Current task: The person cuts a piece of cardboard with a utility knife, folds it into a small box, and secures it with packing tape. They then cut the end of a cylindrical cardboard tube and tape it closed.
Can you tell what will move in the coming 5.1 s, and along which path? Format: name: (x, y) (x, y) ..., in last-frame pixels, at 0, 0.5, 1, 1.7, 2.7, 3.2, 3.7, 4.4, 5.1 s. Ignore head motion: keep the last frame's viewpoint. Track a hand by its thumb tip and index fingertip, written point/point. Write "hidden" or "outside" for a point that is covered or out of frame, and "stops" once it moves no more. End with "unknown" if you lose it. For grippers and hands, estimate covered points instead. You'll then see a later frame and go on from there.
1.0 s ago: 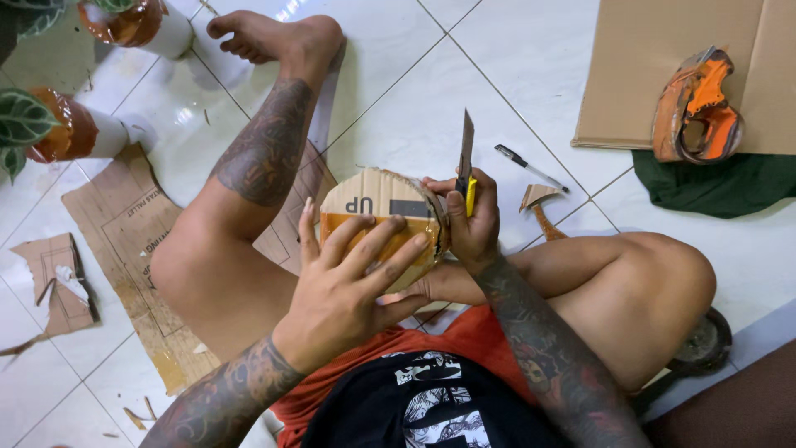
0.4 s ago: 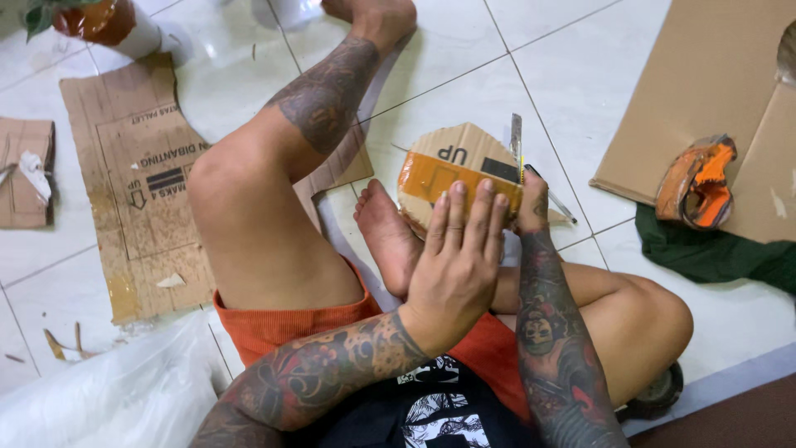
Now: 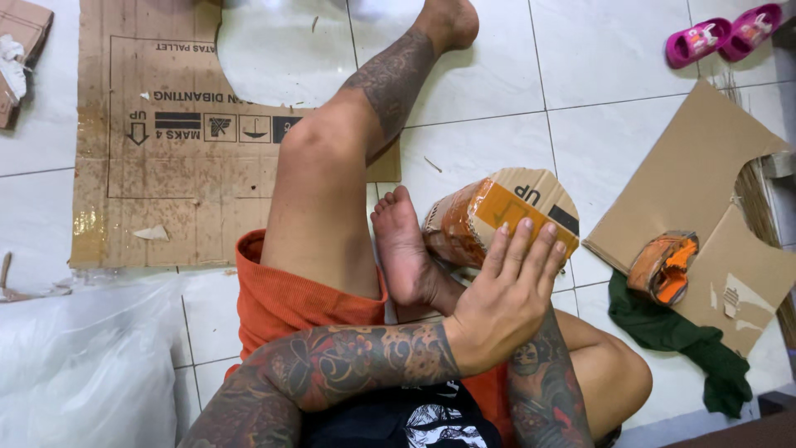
yellow utility knife: (560, 187) (581, 180) (720, 218) (611, 156) (564, 146) stops
orange tape dispenser: (663, 268) (663, 268) (663, 268) (663, 268) (773, 200) outside (683, 235) (541, 332) (652, 254)
left hand: (537, 290)/(552, 238) (456, 308)/(475, 267) (532, 435)/(549, 423) (420, 312)/(432, 303) (384, 188)/(396, 165) (580, 147)/(575, 81) (570, 109)/(575, 83) (502, 298)/(510, 292) (517, 171)/(506, 162)
right hand: (543, 186)/(515, 194) (578, 170)/(544, 171) (650, 174)/(611, 182) (572, 162)/(606, 134) (781, 235)/(776, 230) outside (728, 297)/(689, 270) (601, 382)/(611, 339) (680, 284)/(676, 273)

